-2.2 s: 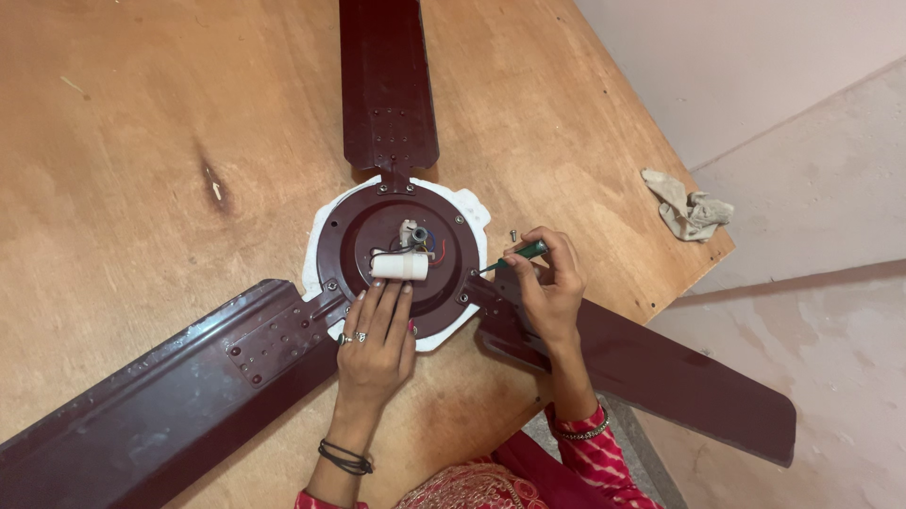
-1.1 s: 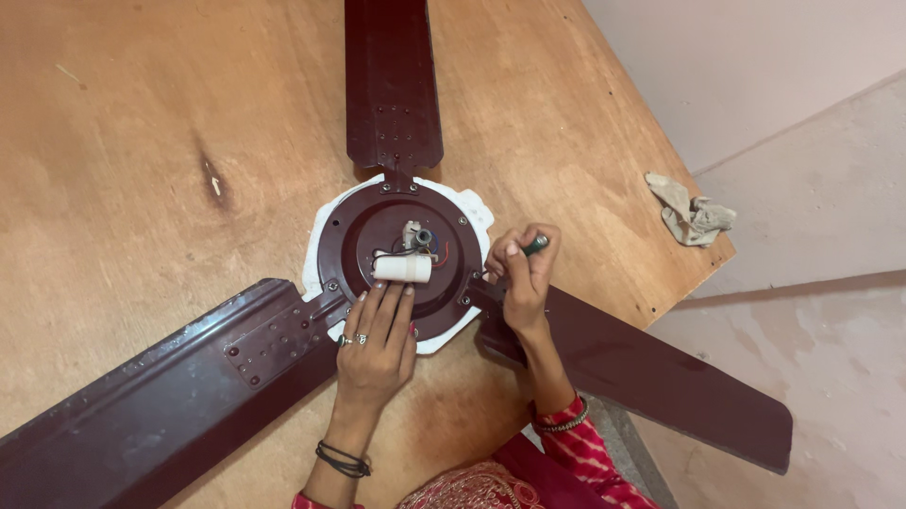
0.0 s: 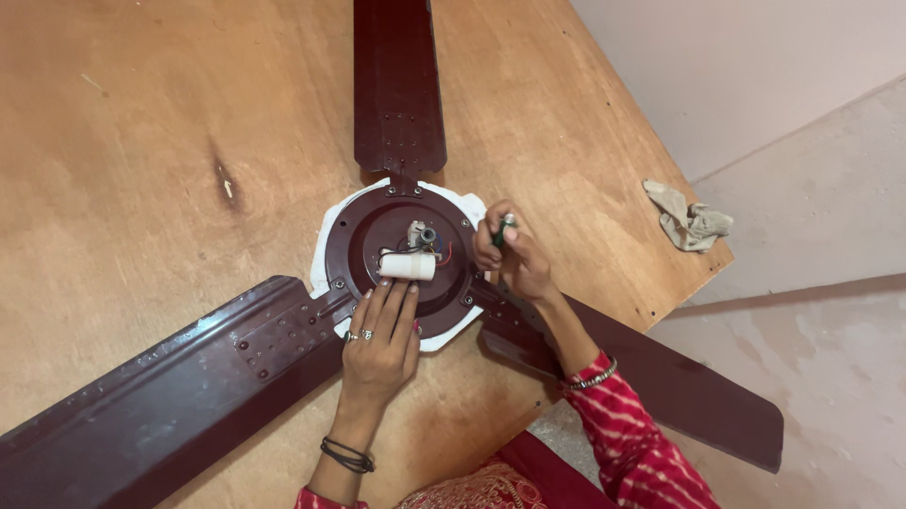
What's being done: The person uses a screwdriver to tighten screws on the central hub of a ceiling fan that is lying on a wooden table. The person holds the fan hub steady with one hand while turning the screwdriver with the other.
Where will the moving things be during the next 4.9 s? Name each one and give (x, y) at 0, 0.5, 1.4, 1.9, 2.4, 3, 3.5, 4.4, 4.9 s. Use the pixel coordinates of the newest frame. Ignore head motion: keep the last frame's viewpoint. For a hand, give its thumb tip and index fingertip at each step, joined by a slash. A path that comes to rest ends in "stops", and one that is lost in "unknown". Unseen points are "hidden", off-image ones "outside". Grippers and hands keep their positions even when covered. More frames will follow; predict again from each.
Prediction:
green-handled screwdriver: (500, 236) (520, 259) (519, 256) (520, 253) (529, 264) (524, 255) (524, 254) (516, 252) (513, 252)
right hand: (510, 233)/(502, 237) (522, 254)/(528, 242) (526, 251)/(528, 237) (528, 245)/(528, 230) (541, 251)/(547, 247) (534, 243)/(543, 243) (521, 255)/(537, 232) (507, 250)/(522, 231) (505, 249)/(517, 231)

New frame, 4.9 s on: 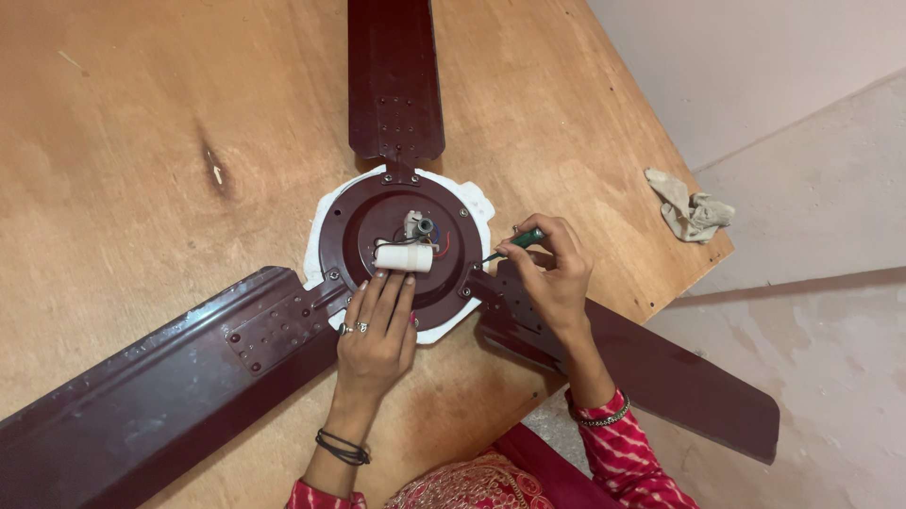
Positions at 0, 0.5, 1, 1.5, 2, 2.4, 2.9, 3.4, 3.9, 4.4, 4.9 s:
green-handled screwdriver: (514, 245) (512, 247) (520, 247) (513, 247) (520, 250) (521, 249) (528, 256) (520, 247) (512, 263) stops
right hand: (505, 242)/(518, 223) (502, 247)/(511, 228) (519, 248)/(524, 235) (513, 247)/(524, 235) (519, 249)/(535, 232) (516, 248)/(532, 232) (523, 249)/(539, 242) (517, 239)/(531, 225) (508, 270)/(506, 262) (520, 276)/(504, 263) (517, 267)/(499, 259)

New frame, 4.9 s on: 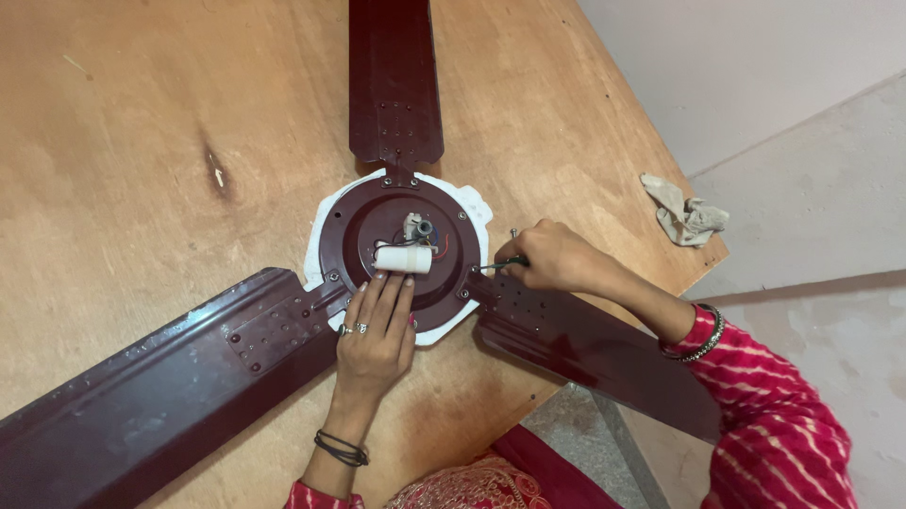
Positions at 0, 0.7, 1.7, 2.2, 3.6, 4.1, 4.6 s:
green-handled screwdriver: (511, 262) (484, 270) (517, 267) (513, 274) (509, 268) (493, 266) (504, 263)
right hand: (515, 268)/(497, 260) (526, 270)/(527, 258) (523, 281)/(511, 265) (521, 284)/(503, 270) (511, 273)/(517, 272) (520, 274)/(509, 267) (525, 271)/(511, 258)

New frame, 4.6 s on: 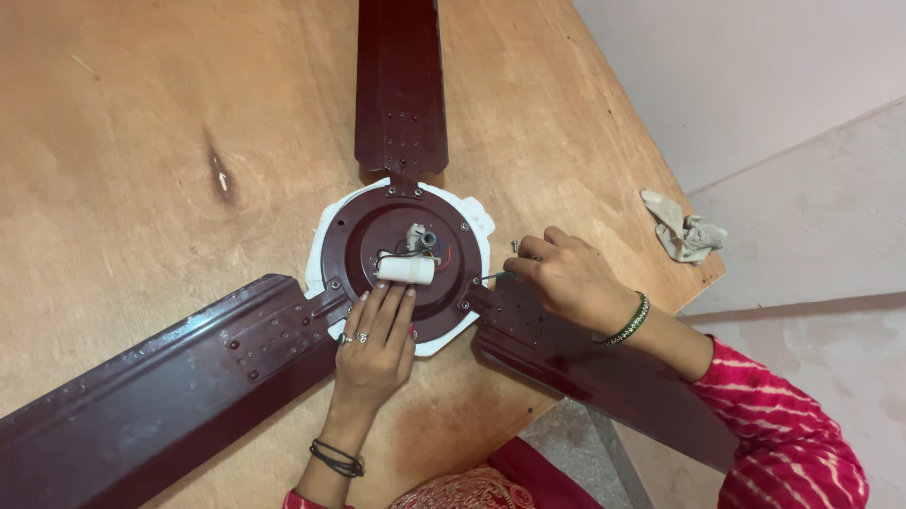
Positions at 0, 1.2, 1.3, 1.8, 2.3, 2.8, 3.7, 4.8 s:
green-handled screwdriver: (504, 273) (505, 275) (500, 277) (510, 275) (513, 275) (550, 288) (526, 273) (521, 266)
right hand: (525, 281)/(511, 268) (512, 281)/(500, 276) (514, 283)/(501, 277) (515, 284)/(504, 278) (514, 287)/(510, 266) (539, 298)/(542, 285) (514, 268)/(537, 258) (509, 262)/(531, 251)

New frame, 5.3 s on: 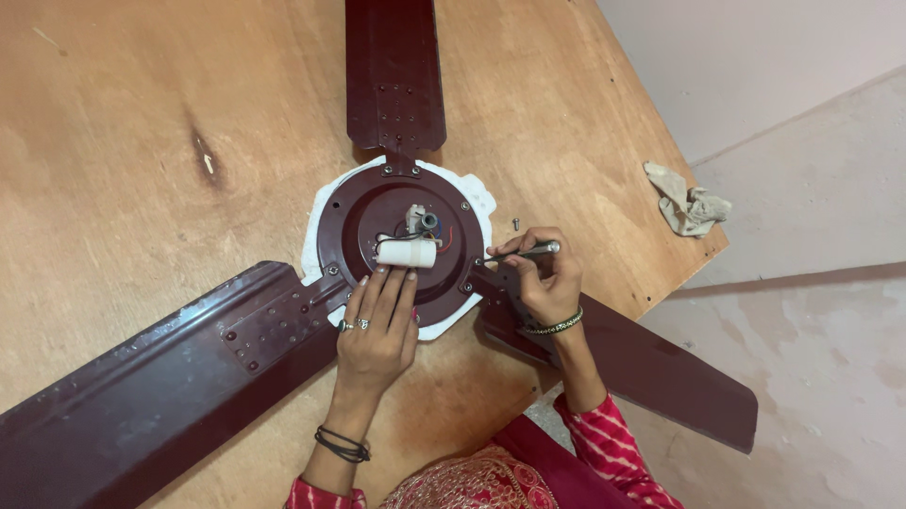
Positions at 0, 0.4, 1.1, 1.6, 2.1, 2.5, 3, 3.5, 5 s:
right hand: (515, 250)/(525, 241) (527, 256)/(518, 244) (536, 243)/(538, 235) (539, 240)/(549, 231) (532, 241)/(544, 231) (530, 244)/(542, 235) (530, 240)/(536, 233) (516, 246)/(514, 240) (529, 261)/(542, 253)

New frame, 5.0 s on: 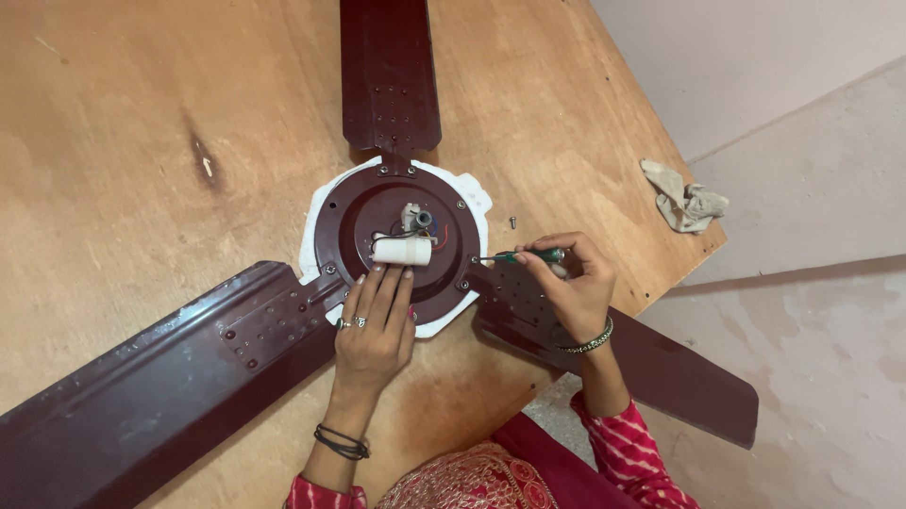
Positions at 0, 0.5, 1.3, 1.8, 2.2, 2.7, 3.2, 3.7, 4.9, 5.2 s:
green-handled screwdriver: (524, 256) (521, 253) (517, 259) (509, 253) (505, 257) (505, 260) (488, 264) (482, 262) (508, 265) (496, 264)
right hand: (525, 255)/(537, 247) (520, 252)/(532, 242) (513, 270)/(515, 255) (514, 263)/(508, 256) (512, 263)/(505, 257) (510, 268)/(490, 263) (516, 282)/(511, 262) (509, 262)/(503, 249) (517, 277)/(513, 264) (508, 262)/(507, 251)

